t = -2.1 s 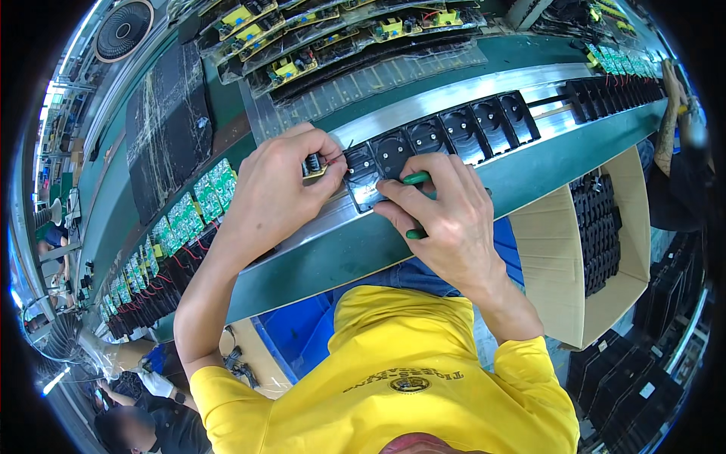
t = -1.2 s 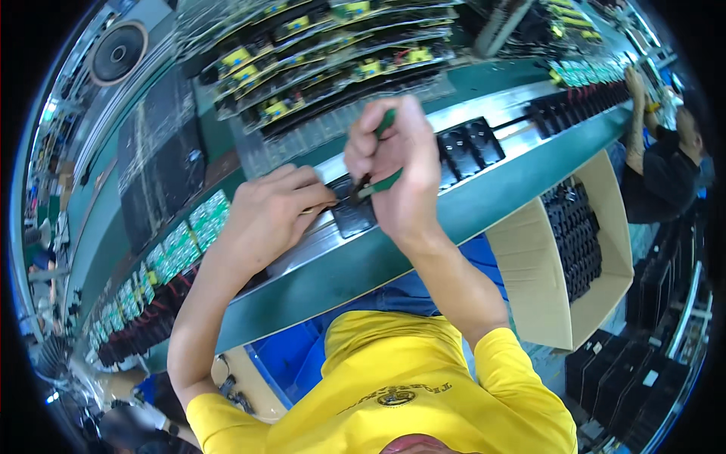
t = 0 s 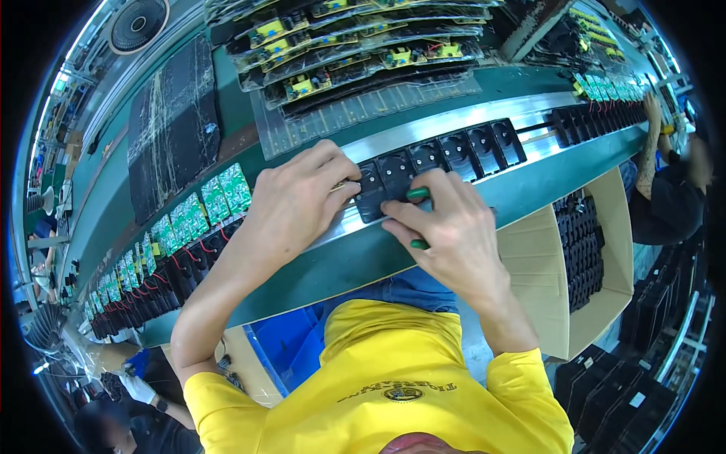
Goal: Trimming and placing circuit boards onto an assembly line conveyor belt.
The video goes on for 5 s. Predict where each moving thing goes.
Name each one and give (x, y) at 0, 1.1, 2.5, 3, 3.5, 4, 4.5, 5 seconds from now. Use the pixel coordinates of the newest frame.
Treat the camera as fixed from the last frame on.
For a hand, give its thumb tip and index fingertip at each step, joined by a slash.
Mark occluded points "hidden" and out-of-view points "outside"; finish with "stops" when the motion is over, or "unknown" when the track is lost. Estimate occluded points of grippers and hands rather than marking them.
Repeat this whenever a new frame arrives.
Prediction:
green-handled cutting pliers: (420, 216) (414, 218) (421, 217) (396, 154) (394, 153) (454, 218) (438, 209) (427, 217)
small circuit board with wires: (339, 185) (351, 185) hidden hidden hidden hidden (350, 124) (250, 170)
black plastic adapter housing: (370, 193) (371, 197) (377, 199) (386, 194) (398, 191) (398, 187) (414, 176) (305, 221)
black plastic adapter housing: (396, 178) (396, 178) (396, 178) (396, 178) (396, 178) (396, 178) (364, 191) (339, 201)
left hand: (346, 189)/(346, 182) (359, 178)/(357, 178) (364, 179)/(364, 179) (367, 186)/(362, 181) (376, 185)/(370, 178) (373, 185)/(368, 178) (393, 168)/(388, 156) (292, 214)/(285, 152)
right hand: (396, 221)/(390, 203) (396, 217)/(394, 211) (398, 229)/(392, 208) (420, 89)/(378, 101) (414, 93)/(384, 108) (403, 200)/(386, 159) (408, 223)/(398, 207) (382, 240)/(373, 216)

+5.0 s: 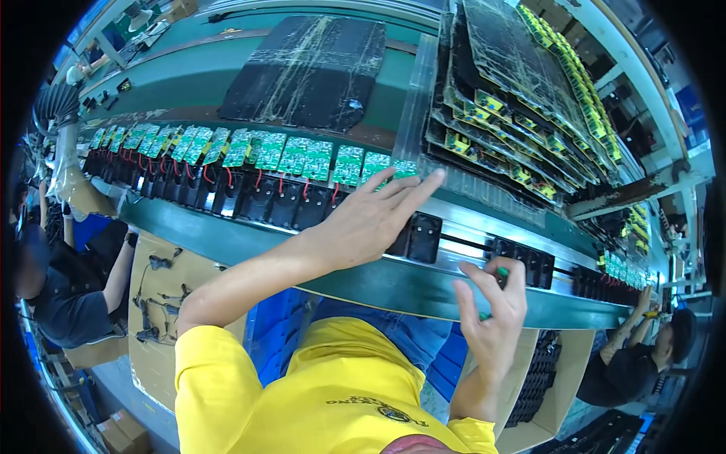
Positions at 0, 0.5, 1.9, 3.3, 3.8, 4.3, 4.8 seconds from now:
green-handled cutting pliers: (497, 286) (496, 268) (351, 325) (490, 322) (556, 335) hidden hidden
small circuit board with wires: (403, 171) (402, 181) (309, 160) (322, 160) (310, 161) stops
black plastic adapter housing: (396, 235) hidden (334, 218) (318, 210) stops
black plastic adapter housing: (424, 238) (464, 251) stops
bundle of circuit boards with black cables: hidden hidden hidden hidden (648, 243) (621, 222) (615, 215)
left hand: (389, 223)/(431, 180) (425, 260)/(453, 201) (382, 321)/(388, 276) (309, 236)/(312, 225) (318, 236)/(326, 216) (603, 277)/(618, 254) (615, 195)/(601, 190)
right hand: (455, 285)/(463, 265) (444, 273)/(469, 236) (275, 172)/(291, 132) (502, 299)/(502, 292) (570, 303)/(567, 294) (627, 226)/(618, 250) (620, 204)/(609, 233)

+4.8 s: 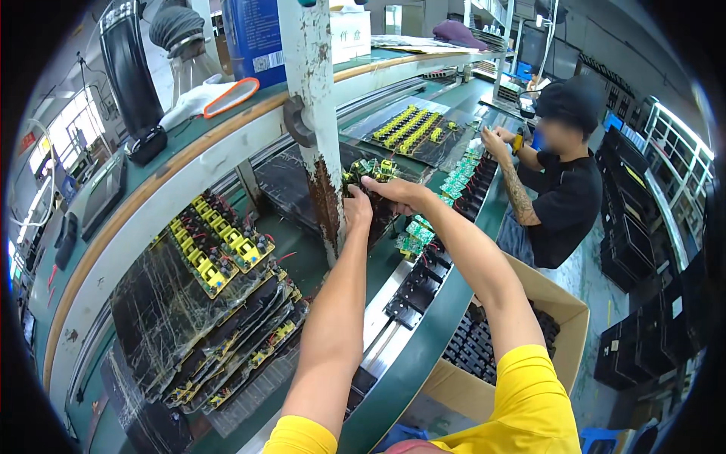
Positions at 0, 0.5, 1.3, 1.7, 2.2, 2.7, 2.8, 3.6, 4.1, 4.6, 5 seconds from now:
green-handled cutting pliers: hidden hidden hidden hidden hidden hidden hidden (442, 392) (403, 363) (408, 405) (438, 408)
bundle of circuit boards with black cables: (374, 191) (380, 191) (413, 146) (442, 223) outside (156, 412) stops
left hand: (352, 183)/(344, 193) (353, 189)/(356, 197) (403, 143)/(387, 139) (468, 263)/(400, 214) outside (162, 444)/(155, 436) outside/(167, 450) outside outside (134, 373)/(135, 385) (157, 347)/(154, 348)
right hand: (362, 183)/(388, 209) (366, 183)/(388, 204) (410, 133)/(414, 149) (480, 224)/(461, 224) outside (165, 428)/(158, 402) (164, 426)/(162, 401) (426, 351)/(408, 350) (379, 366)/(377, 354) (399, 384)/(388, 386) (429, 380)/(417, 381)

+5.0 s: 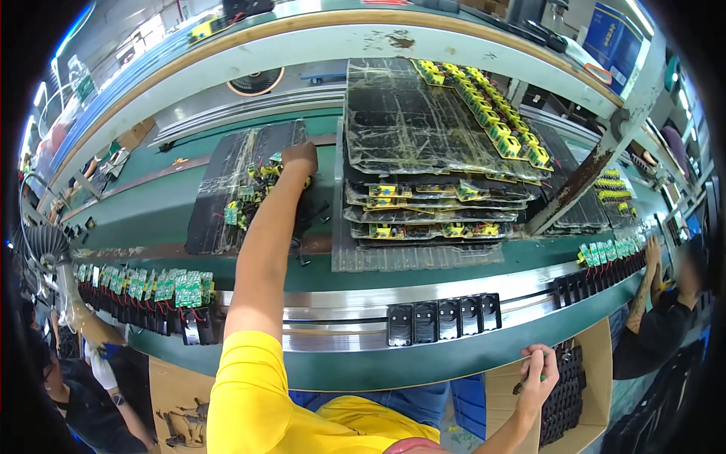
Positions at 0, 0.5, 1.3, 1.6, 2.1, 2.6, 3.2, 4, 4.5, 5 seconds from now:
green-handled cutting pliers: (524, 382) (500, 357) (470, 322) (475, 325) (462, 339) (445, 329) (428, 354) stops
small circuit board with wires: hidden (260, 165) (359, 269) (290, 208) (356, 318) (365, 334) (364, 308) stops
left hand: (311, 162)/(305, 162) (256, 152)/(264, 147) (362, 237)/(351, 223) (286, 175)/(299, 183) (376, 326)/(366, 308) (399, 346)/(391, 334) (381, 314)/(378, 311) stops
right hand: (542, 353)/(530, 350) (493, 347)/(494, 316) (422, 316)/(433, 279) (432, 322)/(434, 299) (414, 336)/(419, 304) (395, 339)/(397, 323) (410, 348)/(413, 335) stops

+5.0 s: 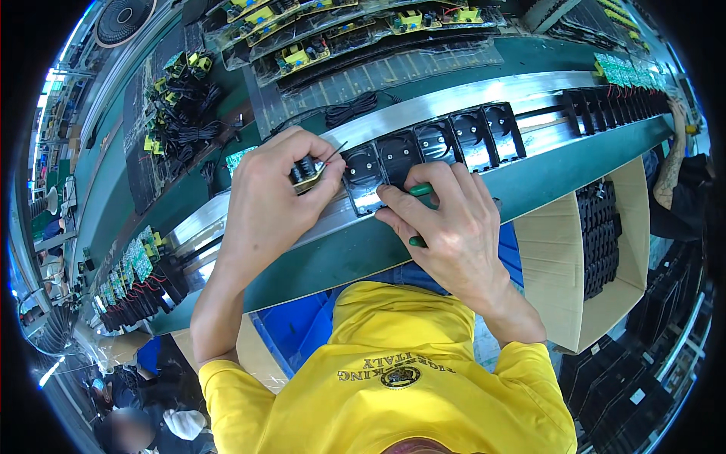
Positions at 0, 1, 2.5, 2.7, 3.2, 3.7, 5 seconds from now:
green-handled cutting pliers: (420, 211) (419, 211) (461, 179) (426, 207) (424, 207) hidden (385, 140)
black plastic adapter housing: (364, 179) (366, 179) (367, 181) (368, 181) (370, 180) hidden (394, 174)
small circuit board with wires: (306, 173) (322, 175) hidden (332, 181) (336, 176) (338, 175) hidden
left hand: (331, 173)/(326, 171) (333, 176)/(328, 172) (338, 175)/(337, 169) (344, 176)/(343, 172) (351, 167)/(349, 164) (353, 164)/(351, 163) (362, 174)/(357, 168)
right hand: (390, 207)/(390, 195) (391, 209)/(387, 189) (395, 155)/(372, 112) (405, 203)/(397, 189) (399, 204)/(396, 197) unknown

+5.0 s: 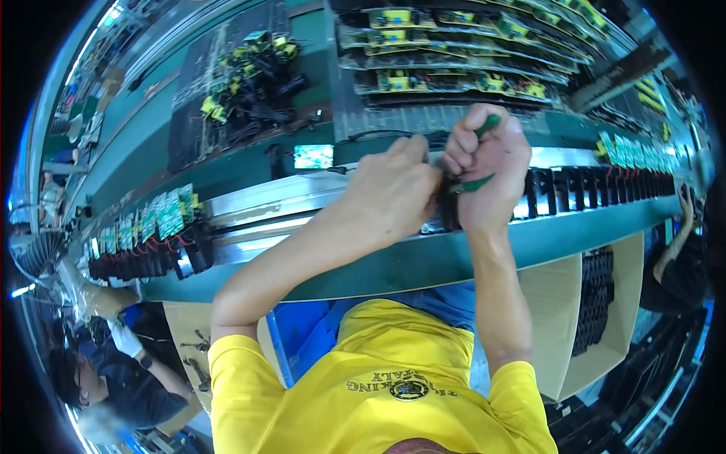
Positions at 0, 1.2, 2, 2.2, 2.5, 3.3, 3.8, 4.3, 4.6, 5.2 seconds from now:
green-handled cutting pliers: (467, 174) (503, 255) (537, 264) (527, 232) (521, 214) (636, 199) (615, 192) (556, 220) (399, 257) (400, 255)
small circuit board with black cable: (313, 157) (313, 157) (288, 99) (352, 135) (429, 206) (159, 84) (363, 193) (320, 196) (328, 191) (332, 196)
row of black housings, some with circuit boards: (590, 185) (590, 185) (590, 185) (590, 185) (590, 185) (590, 183) (557, 183) (543, 188) stops
left hand: (421, 198)/(418, 191) (268, 137)/(251, 129) (295, 95)/(293, 71) (379, 159)/(354, 87) (444, 233)/(444, 180) (184, 50)/(188, 47) (382, 206)/(382, 200) (342, 202)/(339, 195) stops
right hand: (500, 115)/(470, 125) (549, 244)/(523, 234) (535, 264)/(560, 199) (461, 238)/(495, 149) (448, 228)/(455, 189) (627, 185)/(629, 184) (600, 180)/(602, 184) (514, 217)/(523, 194) (387, 252)/(381, 237) (389, 247)/(384, 236)

